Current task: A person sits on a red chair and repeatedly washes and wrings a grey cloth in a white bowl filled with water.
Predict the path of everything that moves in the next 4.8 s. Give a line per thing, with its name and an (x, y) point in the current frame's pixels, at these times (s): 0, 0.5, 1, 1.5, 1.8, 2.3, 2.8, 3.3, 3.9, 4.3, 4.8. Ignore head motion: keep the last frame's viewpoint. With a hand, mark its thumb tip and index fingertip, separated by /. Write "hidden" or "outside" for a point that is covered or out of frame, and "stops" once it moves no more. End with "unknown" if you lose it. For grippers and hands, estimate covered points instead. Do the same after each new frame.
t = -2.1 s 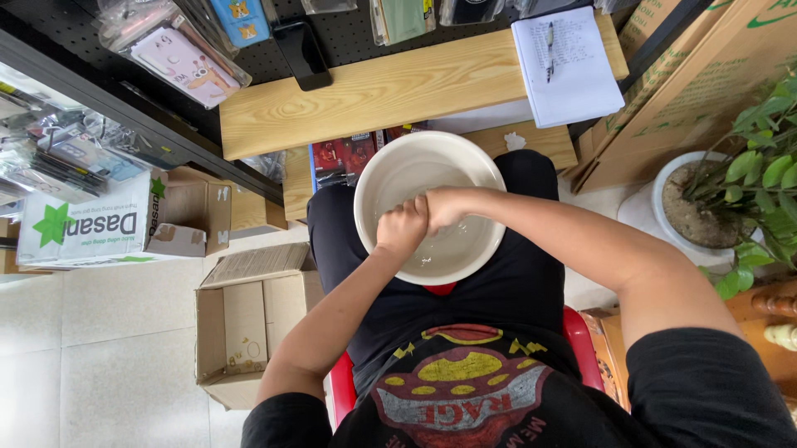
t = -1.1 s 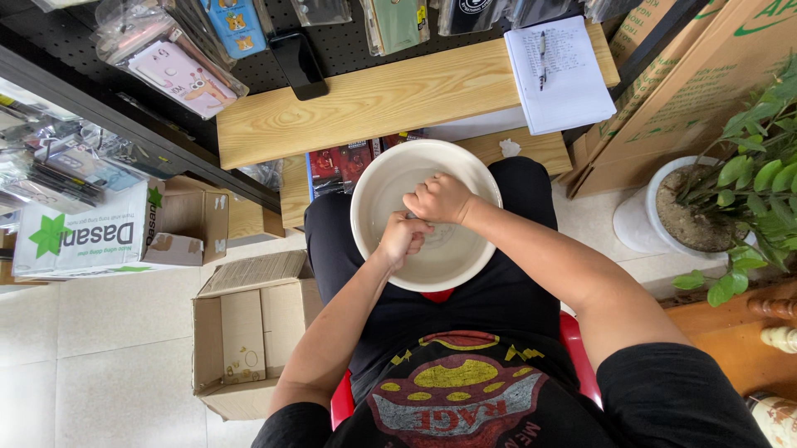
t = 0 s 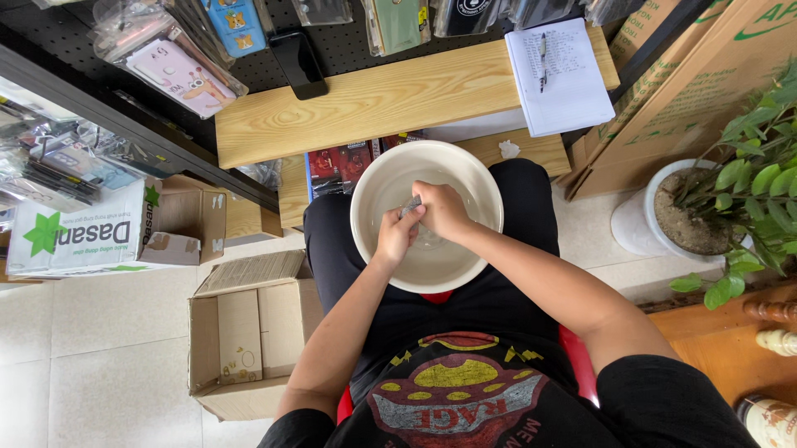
white plastic bowl: (427, 217) (427, 217) (427, 217) (426, 217) (426, 201) (542, 129) (626, 196) (594, 231) (579, 232) stops
grey cloth: (412, 208) (382, 189) (391, 205) (385, 224) (366, 231) (373, 209) (401, 209) (413, 205) (415, 198) (412, 197) (433, 212)
left hand: (423, 212)/(414, 236) (387, 205)/(388, 199) (393, 204)/(391, 208) (390, 222)/(383, 225) (368, 231)/(362, 230) (360, 204)/(363, 196) (393, 197)/(402, 196) (406, 195)/(411, 194) (406, 190)/(410, 197) (406, 189)/(411, 185) (427, 211)/(425, 205)
right hand: (420, 216)/(419, 208) (422, 185)/(414, 191) (430, 212)/(445, 217) (455, 175)/(471, 170) (475, 169)/(489, 165) (623, 136)/(625, 122) (660, 254)/(666, 250) (592, 281)/(605, 288) (574, 273)/(586, 281) (583, 266)/(571, 274) (437, 213)/(436, 191)

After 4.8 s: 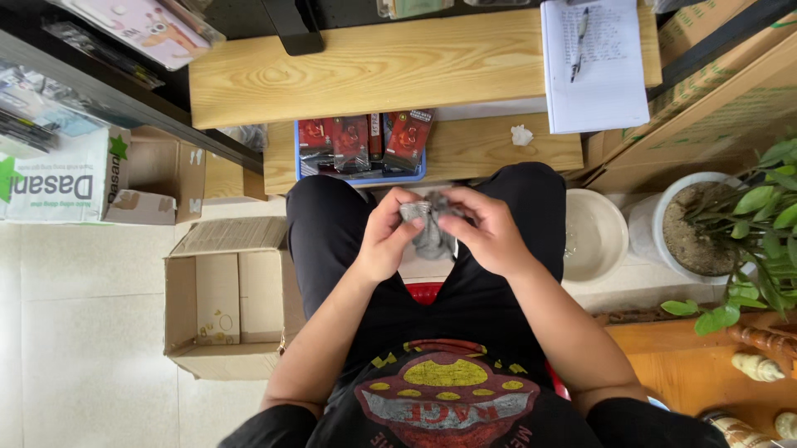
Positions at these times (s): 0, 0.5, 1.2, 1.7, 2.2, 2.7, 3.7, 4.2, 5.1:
grey cloth: (430, 227) (427, 216) (406, 224) (422, 243) (426, 241) (434, 243) (447, 236) (405, 189) (401, 130)
left hand: (423, 225)/(422, 217) (364, 240)/(358, 191) (391, 249)/(373, 248) (376, 231)/(406, 232) (459, 302)/(457, 247) (384, 284)/(394, 207) (354, 206)/(399, 221) (329, 186)/(332, 171) (286, 137)/(264, 98)
right hand: (434, 228)/(437, 202) (454, 202)/(469, 182) (465, 191)/(462, 183) (387, 252)/(377, 194) (423, 260)/(424, 256) (447, 232)/(443, 226) (503, 177)/(468, 184) (470, 190)/(469, 156) (511, 121)/(526, 88)

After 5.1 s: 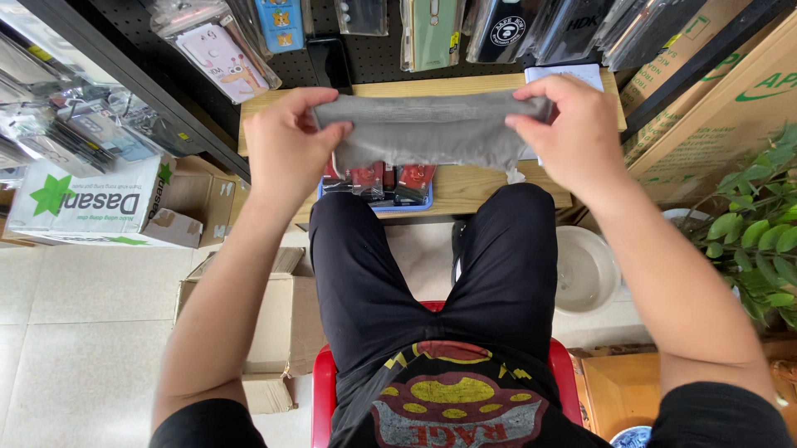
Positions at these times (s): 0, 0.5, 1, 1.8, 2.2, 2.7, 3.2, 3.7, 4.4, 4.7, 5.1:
grey cloth: (430, 129) (433, 57) (434, 56) (427, 121) (423, 119) (422, 118) (420, 105) (424, 87) (423, 115) stops
left hand: (344, 132)/(334, 101) outside (307, 22)/(289, 2) (385, 109)/(382, 93) (414, 138)/(415, 117) (389, 148)/(390, 150) (367, 125)/(371, 114) (365, 98)/(361, 88) (411, 130)/(410, 115) (416, 130)/(406, 104) (417, 128)/(401, 103)
right hand: (510, 127)/(520, 102) outside (557, 32)/(576, 7) (466, 101)/(472, 85) (423, 131)/(418, 114) (461, 149)/(458, 143) (480, 117)/(474, 110) (492, 90)/(487, 82) (421, 127)/(417, 115) (419, 128)/(423, 105) (439, 128)/(448, 105)

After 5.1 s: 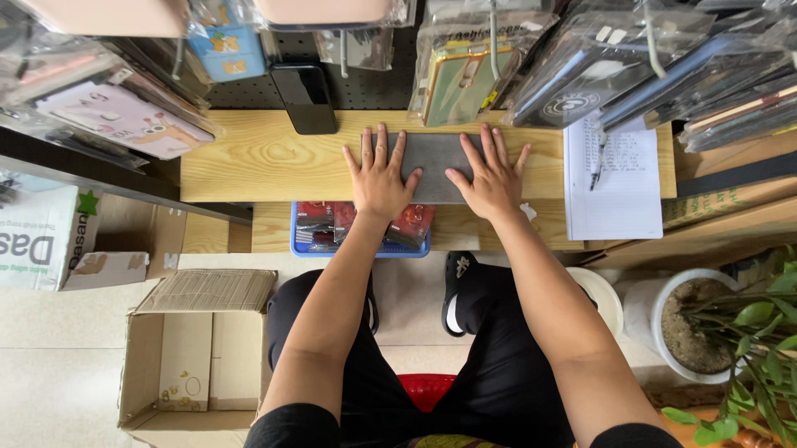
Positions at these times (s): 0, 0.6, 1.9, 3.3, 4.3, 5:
left hand: (422, 178)/(403, 138) (422, 182)/(398, 140) (422, 201)/(411, 162) (376, 221)/(376, 185) (364, 165)/(360, 148) (429, 174)/(422, 138)
right hand: (450, 177)/(463, 143) (428, 190)/(436, 152) (446, 195)/(450, 159) (471, 222)/(477, 197) (507, 162)/(511, 151) (437, 173)/(446, 141)

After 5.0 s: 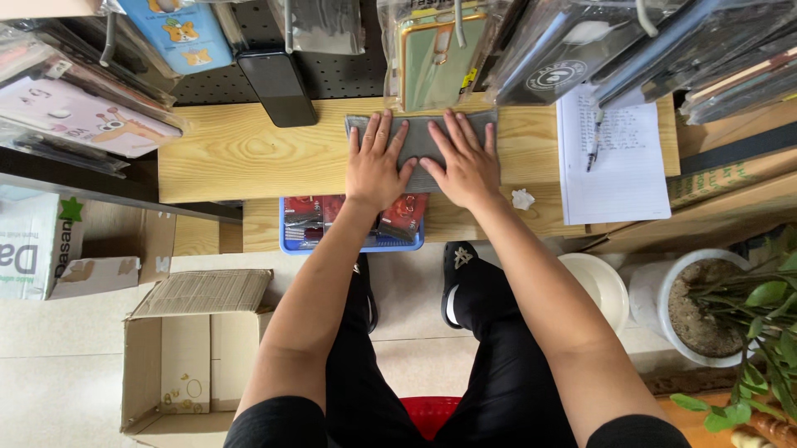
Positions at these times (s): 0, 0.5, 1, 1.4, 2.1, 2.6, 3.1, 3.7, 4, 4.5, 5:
grey cloth: (421, 151) (421, 151) (425, 164) (427, 195) (419, 204) (413, 196) (412, 203) (408, 208) (407, 218) (427, 246) (407, 227)
left hand: (416, 166)/(406, 128) (398, 198)/(382, 145) (356, 191)/(361, 182) (341, 186)/(338, 182) (427, 203)/(419, 198) (428, 211)/(421, 197) (412, 221)/(413, 211) (373, 212)/(375, 202) (376, 211)/(375, 200) (409, 252)/(416, 228) (402, 217)/(390, 216)
right hand: (424, 165)/(432, 130) (450, 193)/(461, 142) (509, 181)/(509, 178) (519, 174)/(526, 163) (432, 201)/(438, 191) (431, 208)/(430, 192) (440, 215)/(435, 196) (442, 227)/(446, 224) (453, 223)/(461, 219) (448, 229)/(453, 204) (454, 244)/(447, 230)

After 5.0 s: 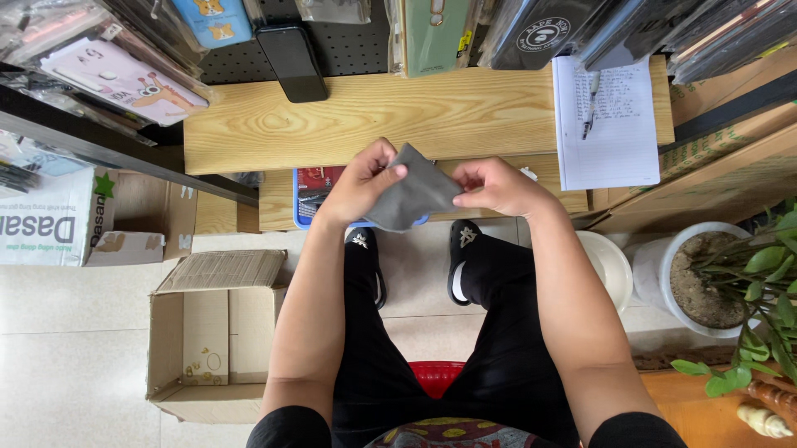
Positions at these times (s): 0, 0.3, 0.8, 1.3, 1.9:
grey cloth: (412, 189) (428, 145) (427, 123) (427, 123) (427, 135)
left hand: (408, 177)/(397, 177) (403, 132)/(391, 136) (418, 133)/(415, 105) (414, 139)/(394, 102) (384, 266)/(379, 239)
right hand: (456, 206)/(450, 193) (462, 127)/(465, 110) (424, 128)/(421, 106) (417, 157)/(427, 115) (427, 161)/(419, 149)

